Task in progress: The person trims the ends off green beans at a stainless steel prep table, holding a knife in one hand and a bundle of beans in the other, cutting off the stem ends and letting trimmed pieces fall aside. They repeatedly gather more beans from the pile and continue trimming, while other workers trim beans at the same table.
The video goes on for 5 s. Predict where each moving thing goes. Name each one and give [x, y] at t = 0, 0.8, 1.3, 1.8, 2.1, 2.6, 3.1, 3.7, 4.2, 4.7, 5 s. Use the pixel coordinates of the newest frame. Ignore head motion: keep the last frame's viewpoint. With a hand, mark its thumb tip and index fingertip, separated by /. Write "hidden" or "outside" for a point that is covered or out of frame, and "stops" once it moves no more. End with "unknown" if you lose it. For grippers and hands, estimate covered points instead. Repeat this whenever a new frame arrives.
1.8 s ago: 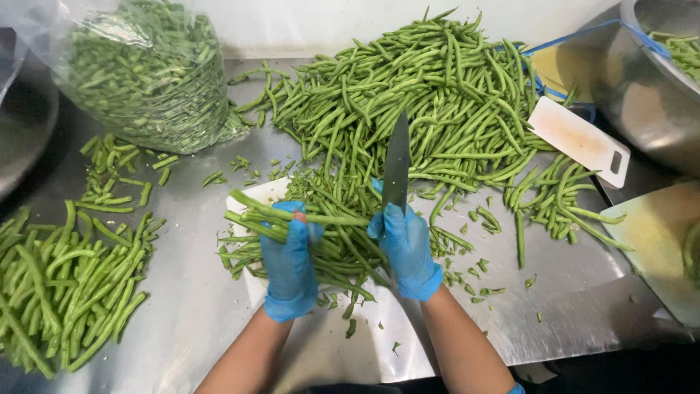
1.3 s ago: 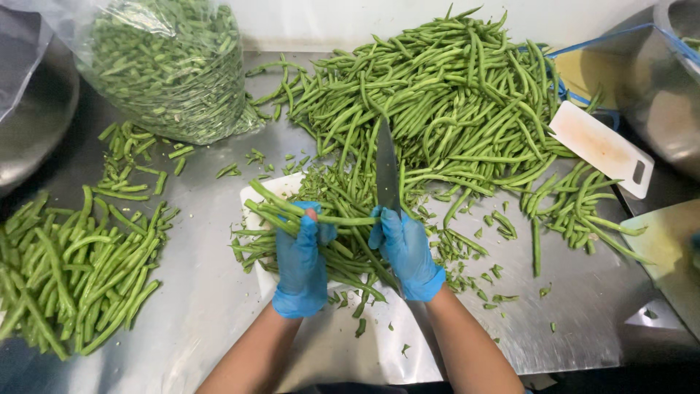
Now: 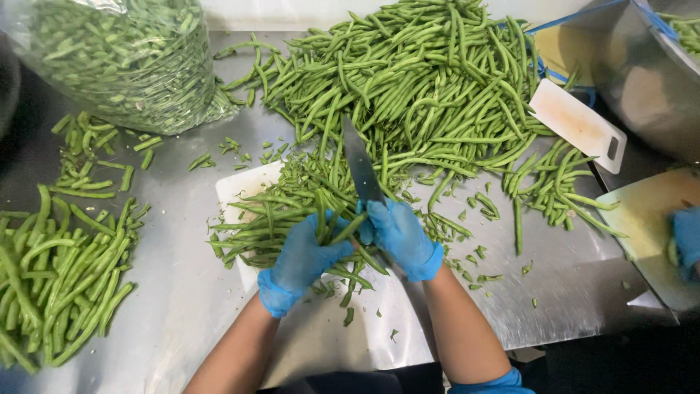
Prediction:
large steel chef's knife: [371, 192] [452, 164] [431, 158] [380, 190] [391, 184] [386, 183] [365, 196] [432, 160] [401, 167] [408, 176] [406, 181]
bunch of green beans: [324, 228] [261, 211] [335, 243] [323, 229] [297, 229] [285, 222] [281, 215] [340, 234] [330, 213] [338, 208] [301, 203]
left hand: [350, 242]/[351, 230] [268, 191]/[279, 189] [346, 243]/[359, 231] [333, 235]/[341, 210] [317, 223]/[312, 207] [293, 217]/[290, 201] [283, 207]/[292, 196] [348, 236]/[359, 225] [334, 218]/[331, 208] [347, 220]/[341, 205] [322, 203]/[318, 200]
right hand: [373, 202]/[362, 217] [449, 158]/[423, 165] [428, 166]/[412, 154] [383, 198]/[371, 203] [406, 175]/[383, 195] [394, 181]/[374, 168] [369, 202]/[350, 223] [428, 165]/[413, 156] [404, 176]/[386, 172] [412, 169]/[387, 194] [417, 164]/[394, 187]

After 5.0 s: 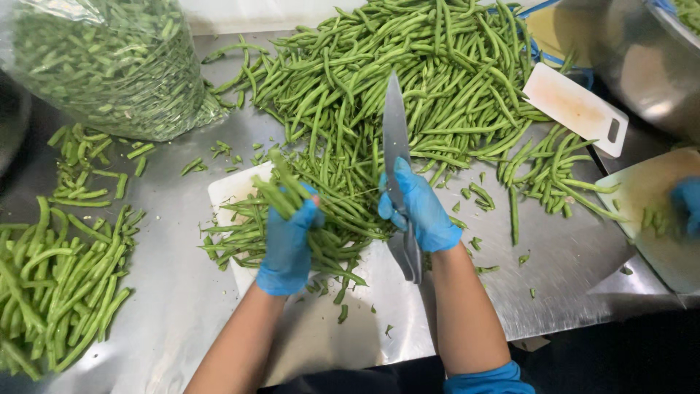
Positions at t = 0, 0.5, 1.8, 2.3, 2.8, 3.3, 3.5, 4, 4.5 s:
large steel chef's knife: [398, 175] [377, 175] [468, 145] [428, 145] [378, 180] [398, 172] [458, 154] [371, 181] [395, 167]
bunch of green beans: [293, 202] [270, 207] [317, 232] [318, 230] [320, 216] [280, 210] [261, 205] [292, 215] [308, 210]
left hand: [314, 202]/[310, 199] [282, 196]/[277, 188] [331, 231]/[336, 221] [329, 227]/[337, 214] [333, 226]/[325, 206] [306, 205]/[304, 196] [275, 196]/[277, 183] [311, 210]/[314, 196] [324, 218]/[319, 201]
right hand: [408, 157]/[387, 182] [386, 172]/[372, 176] [467, 150]/[440, 158] [431, 157]/[414, 158] [378, 192]/[370, 196] [414, 164]/[388, 185] [457, 150]/[426, 158] [372, 186]/[357, 203] [396, 176]/[376, 185]

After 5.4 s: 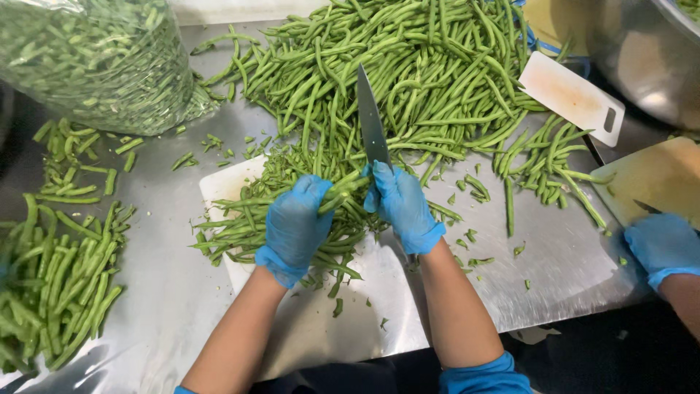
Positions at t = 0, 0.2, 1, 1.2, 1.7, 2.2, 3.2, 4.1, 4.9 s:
large steel chef's knife: [380, 159] [379, 168] [369, 173] [374, 173] [385, 177] [357, 185] [308, 190] [305, 193] [298, 197]
bunch of green beans: [328, 197] [317, 203] [269, 207] [260, 208] [271, 206] [287, 208] [537, 233] [575, 235] [575, 235]
left hand: [330, 202]/[330, 189] [326, 207]/[323, 194] [295, 200]/[294, 188] [295, 208]/[295, 193] [303, 202]/[297, 185] [324, 212]/[325, 198] [525, 243]/[524, 247] [516, 323]/[552, 304] [458, 188]/[460, 182]
right hand: [379, 164]/[364, 176] [382, 161]/[361, 185] [368, 181]/[353, 187] [374, 182]/[354, 192] [379, 188]/[375, 156] [353, 198]/[333, 210] [561, 262]/[563, 260] [317, 211]/[325, 178] [306, 220]/[312, 192]

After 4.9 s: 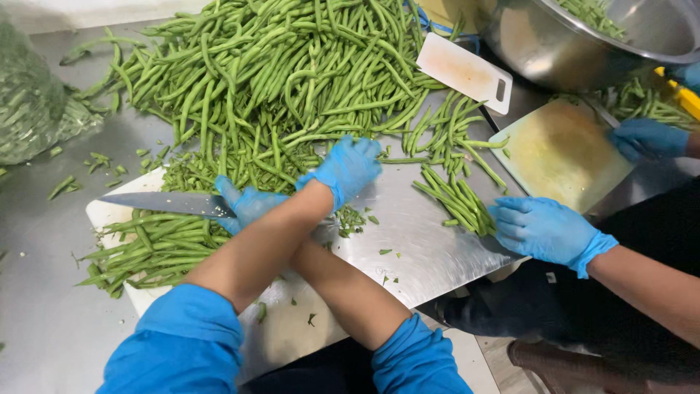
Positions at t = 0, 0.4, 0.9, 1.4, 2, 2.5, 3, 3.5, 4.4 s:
large steel chef's knife: [217, 206] [216, 206] [298, 139] [314, 129] [292, 148] [307, 148] [296, 152] [295, 174] [276, 188]
small bunch of green beans: hidden hidden hidden hidden hidden [280, 173] [278, 176] [264, 207] [191, 214]
left hand: [376, 172]/[377, 166] [373, 226]/[379, 223] [242, 203]/[257, 183] [272, 193]/[272, 189] [281, 192]/[276, 196] [291, 185]/[288, 180] [280, 187]/[274, 178] [271, 216]/[273, 214] [168, 212]/[190, 199]
right hand: [229, 228]/[232, 198] [239, 216]/[244, 197] [292, 157]/[308, 139] [308, 145]/[316, 127] [282, 145]/[280, 137] [283, 141]/[277, 136] [299, 152]/[288, 146] [295, 180]/[283, 183] [262, 205]/[267, 199]

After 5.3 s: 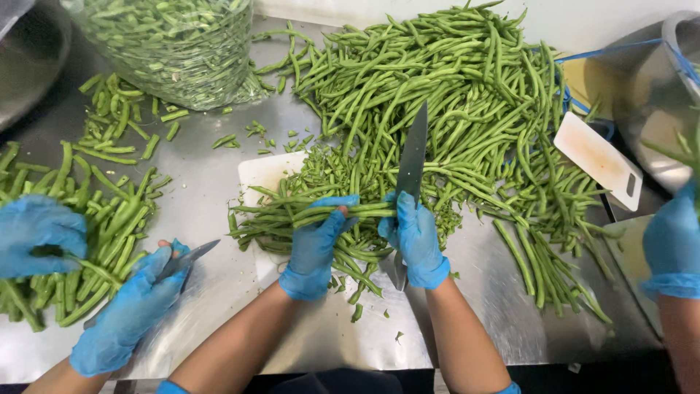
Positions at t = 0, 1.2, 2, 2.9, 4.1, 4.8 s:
large steel chef's knife: [408, 192] [371, 213] [361, 219] [363, 229] [471, 179] [386, 206]
small bunch of green beans: [331, 211] [327, 220] [322, 217] [336, 234] [290, 203] [317, 213]
left hand: [341, 207]/[345, 202] [347, 228]/[358, 202] [325, 207]/[336, 204] [350, 222]/[367, 208] [304, 208]/[299, 197] [344, 226]/[338, 220]
right hand: [406, 197]/[385, 205] [379, 215]/[366, 234] [351, 241]/[343, 216] [356, 240]/[355, 236] [432, 184]/[429, 186] [393, 208]/[378, 190]

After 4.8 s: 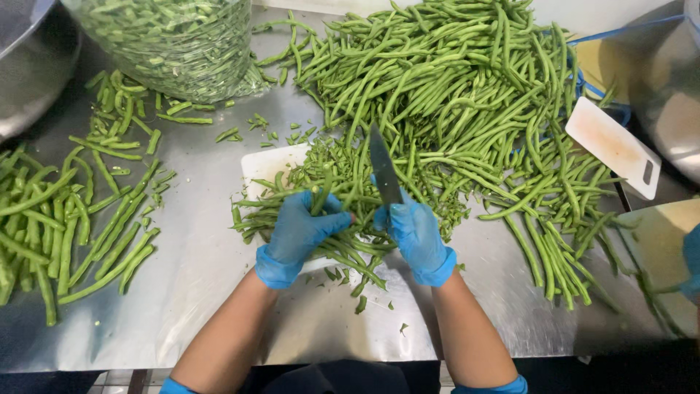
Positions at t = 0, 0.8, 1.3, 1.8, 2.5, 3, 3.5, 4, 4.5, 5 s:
large steel chef's knife: [390, 197] [382, 202] [452, 172] [397, 197] [415, 182] [376, 217] [387, 195] [404, 192] [379, 204] [422, 182]
small bunch of green beans: [320, 206] [357, 232] [289, 191] [303, 192] [287, 189] [306, 191] [325, 202] [337, 204] [329, 202] [256, 142]
left hand: [348, 218]/[342, 212] [355, 233]/[370, 213] [314, 182]/[305, 194] [320, 187]/[318, 195] [302, 177]/[309, 191] [330, 191]/[330, 196] [348, 204]/[351, 205] [356, 211]/[362, 188] [353, 203]/[360, 182] [270, 131]/[265, 115]
right hand: [397, 199]/[382, 181] [393, 193]/[372, 223] [457, 166]/[427, 177] [389, 208]/[384, 192] [402, 187]/[413, 162] [364, 228]/[360, 211] [387, 199]/[377, 196] [397, 193]/[373, 207] [360, 233]/[352, 224] [408, 177]/[399, 187]

